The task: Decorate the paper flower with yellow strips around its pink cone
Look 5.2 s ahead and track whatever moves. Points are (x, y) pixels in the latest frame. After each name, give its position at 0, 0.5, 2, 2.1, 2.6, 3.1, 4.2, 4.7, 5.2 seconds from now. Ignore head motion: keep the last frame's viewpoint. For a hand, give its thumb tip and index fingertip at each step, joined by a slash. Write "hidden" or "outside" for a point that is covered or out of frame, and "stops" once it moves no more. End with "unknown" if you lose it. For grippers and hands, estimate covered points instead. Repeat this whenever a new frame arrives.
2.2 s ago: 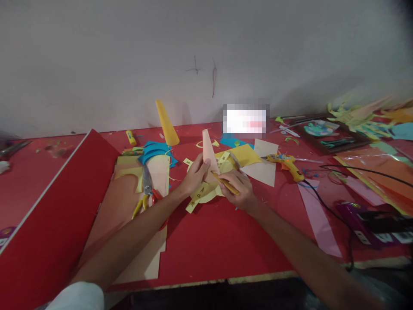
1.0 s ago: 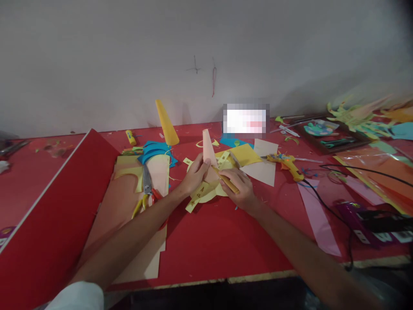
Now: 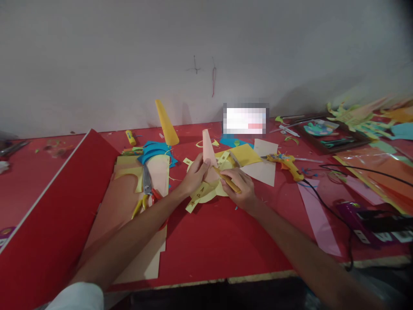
right hand: (223, 180)/(220, 175) (223, 181)/(219, 177) (222, 184)/(217, 182) (222, 184)/(217, 182) (224, 182)/(221, 181) (225, 182)/(222, 182) (222, 185)/(219, 183) (224, 183)/(221, 183) (224, 183)/(222, 184)

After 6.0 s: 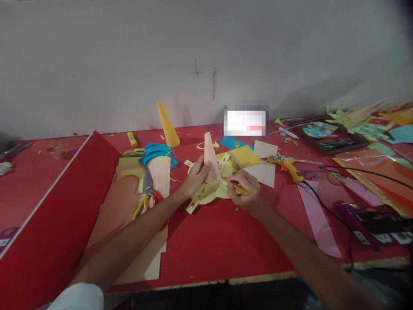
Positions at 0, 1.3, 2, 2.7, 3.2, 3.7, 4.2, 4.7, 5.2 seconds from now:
yellow pen: (236, 186) (237, 137) (227, 140) (227, 142) (227, 143) (227, 143) (227, 146) (228, 146) (278, 115)
left hand: (212, 162)/(214, 162) (209, 161)/(213, 161) (210, 161)/(214, 160) (210, 160)/(214, 161) (211, 160)/(213, 162) (210, 161)/(214, 161) (210, 160)/(213, 161) (210, 160)/(214, 160) (218, 162)/(214, 153)
right hand: (230, 183)/(228, 186) (228, 134)/(225, 140) (220, 140)/(219, 142) (221, 142)/(220, 145) (221, 143)/(221, 147) (220, 144)/(221, 149) (219, 147)/(220, 151) (220, 146)/(221, 152) (275, 105)/(269, 113)

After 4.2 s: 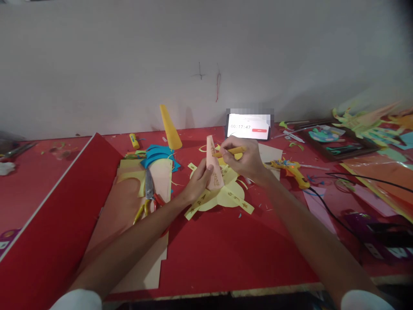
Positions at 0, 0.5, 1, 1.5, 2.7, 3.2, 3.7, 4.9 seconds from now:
yellow paper flower with pink cone: (216, 177) (216, 177) (215, 173) (200, 164) (196, 163) stops
yellow pen: (232, 152) (233, 152) (288, 122) (268, 122) (232, 172) (233, 180) stops
small pale yellow paper strip: hidden hidden hidden hidden hidden hidden (236, 159) (220, 184)
left hand: (213, 165)/(217, 165) (213, 165)/(217, 165) (222, 167)/(218, 157) (206, 157)/(197, 153) (191, 147)/(177, 134) (221, 154)/(225, 150) (230, 161)/(232, 164) (222, 180)/(217, 186)
right hand: (223, 152)/(224, 156) (224, 151)/(225, 157) (284, 111)/(277, 119) (264, 114)/(256, 119) (228, 179)/(226, 178) (241, 171)/(235, 172) (244, 168)/(240, 162) (223, 186)/(223, 189)

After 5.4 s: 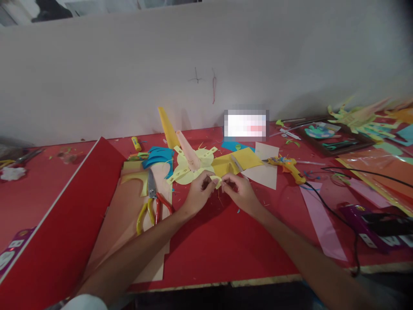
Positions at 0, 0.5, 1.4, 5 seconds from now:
yellow paper flower with pink cone: (193, 161) (193, 161) (174, 147) (196, 162)
small pale yellow paper strip: (217, 181) (220, 163) (220, 163) (233, 170)
scissors with yellow and red handles: (152, 196) (152, 196) (152, 196) (223, 184)
left hand: (219, 178)/(216, 179) (215, 177)/(212, 179) (159, 133)/(153, 141) (232, 172)/(232, 177)
right hand: (221, 183)/(221, 187) (236, 169)/(228, 160) (236, 168)/(230, 169) (219, 187)/(223, 182)

